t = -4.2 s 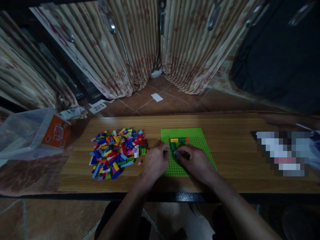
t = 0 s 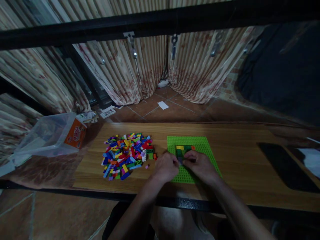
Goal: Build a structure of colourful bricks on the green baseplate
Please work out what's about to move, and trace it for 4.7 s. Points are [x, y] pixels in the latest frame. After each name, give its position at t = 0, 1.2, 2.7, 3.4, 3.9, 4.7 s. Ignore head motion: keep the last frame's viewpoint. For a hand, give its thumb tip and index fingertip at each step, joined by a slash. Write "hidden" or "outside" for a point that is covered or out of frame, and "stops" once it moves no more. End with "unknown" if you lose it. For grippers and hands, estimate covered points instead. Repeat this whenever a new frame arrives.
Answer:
dark green brick: [150, 151] [150, 151] [187, 154] [186, 162] [186, 163] hidden
left hand: [176, 164]/[179, 167] [148, 154]/[155, 150] [175, 151]/[176, 146] [178, 156]/[178, 148] [182, 159]/[177, 145] [182, 160]/[175, 143]
right hand: [184, 161]/[183, 159] [183, 152]/[182, 154] [192, 156]/[187, 153] [190, 164]/[185, 163] stops

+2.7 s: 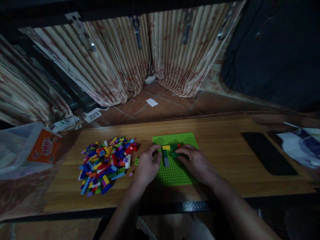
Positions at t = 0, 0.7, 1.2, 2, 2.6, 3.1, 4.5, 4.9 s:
dark green brick: [174, 155] [173, 164] [173, 165] hidden hidden hidden [173, 164] [173, 164]
left hand: [160, 153]/[162, 147] [165, 159]/[164, 149] [169, 161]/[162, 146] [170, 161]/[161, 144] [144, 153]/[143, 144] [89, 169]/[95, 161] [86, 174]/[88, 169] [119, 170]/[120, 171]
right hand: [179, 157]/[174, 154] [177, 166]/[172, 165] [176, 165]/[172, 165] [176, 165]/[172, 164] [168, 157]/[169, 156] [146, 165]/[147, 165] [118, 174]/[116, 174] [125, 166]/[125, 163]

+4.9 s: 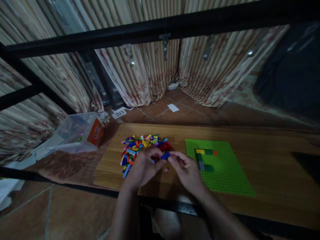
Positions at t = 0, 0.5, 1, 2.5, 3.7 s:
blue brick: [166, 156] [216, 159] [221, 166] [219, 170] [219, 169]
left hand: [164, 160]/[164, 162] [199, 169]/[206, 160] [203, 169]/[207, 163] [214, 178]/[216, 169] [183, 151]/[186, 145]
right hand: [170, 158]/[167, 156] [216, 162]/[211, 157] [222, 169]/[216, 166] [218, 170]/[214, 168] [224, 167]/[219, 166]

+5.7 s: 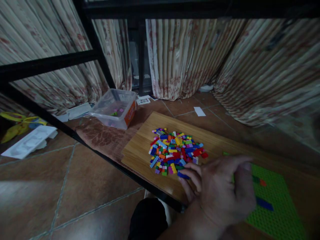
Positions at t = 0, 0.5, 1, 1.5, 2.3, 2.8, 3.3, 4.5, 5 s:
blue brick: hidden [273, 172] [274, 186] [270, 186] [265, 186] [261, 187] [261, 187] [261, 182] [259, 181]
left hand: [247, 168]/[258, 161] [244, 171]/[247, 170] [250, 189]/[254, 192] [249, 186]/[253, 189] [243, 186]/[247, 188] [242, 187]/[245, 187] [268, 204]/[267, 189] [267, 198]/[266, 189] [270, 200]/[267, 189]

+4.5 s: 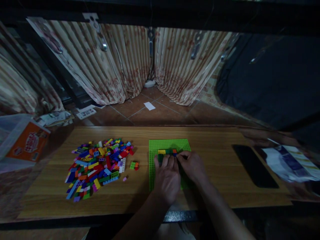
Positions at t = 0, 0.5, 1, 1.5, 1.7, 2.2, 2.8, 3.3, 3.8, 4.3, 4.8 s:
left hand: [177, 167]/[178, 160] [178, 169]/[178, 160] [177, 169]/[179, 164] [176, 170]/[177, 159] [166, 162]/[169, 156] [163, 162]/[167, 158] [165, 165]/[170, 162] [130, 152]/[134, 149] [75, 151]/[80, 151] [42, 158]/[48, 156] [53, 156]/[58, 155]
right hand: [178, 154]/[176, 158] [179, 153]/[177, 157] [179, 153]/[177, 158] [181, 154]/[178, 159] [181, 158]/[180, 160] [180, 159]/[178, 162] [178, 159]/[178, 163] [173, 154]/[171, 158] [138, 171]/[135, 168] [137, 167]/[137, 162] [120, 170]/[119, 164]

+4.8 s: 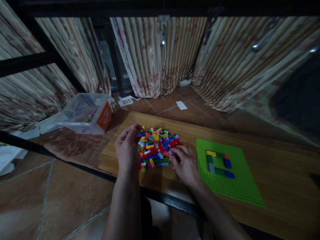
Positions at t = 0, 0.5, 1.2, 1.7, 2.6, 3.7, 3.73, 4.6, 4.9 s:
small purple brick: [170, 153] [211, 156] [230, 169] [229, 168] [228, 168] [232, 168] stops
left hand: [138, 127]/[137, 127] [150, 129]/[149, 129] [164, 129]/[163, 129] [164, 129]/[163, 130] [224, 175]/[225, 163] [228, 176]/[231, 169] stops
right hand: [171, 155]/[169, 150] [212, 158]/[209, 153] [230, 170]/[227, 166] [232, 167]/[227, 166] [235, 167]/[230, 168] [236, 169]/[228, 171] stops

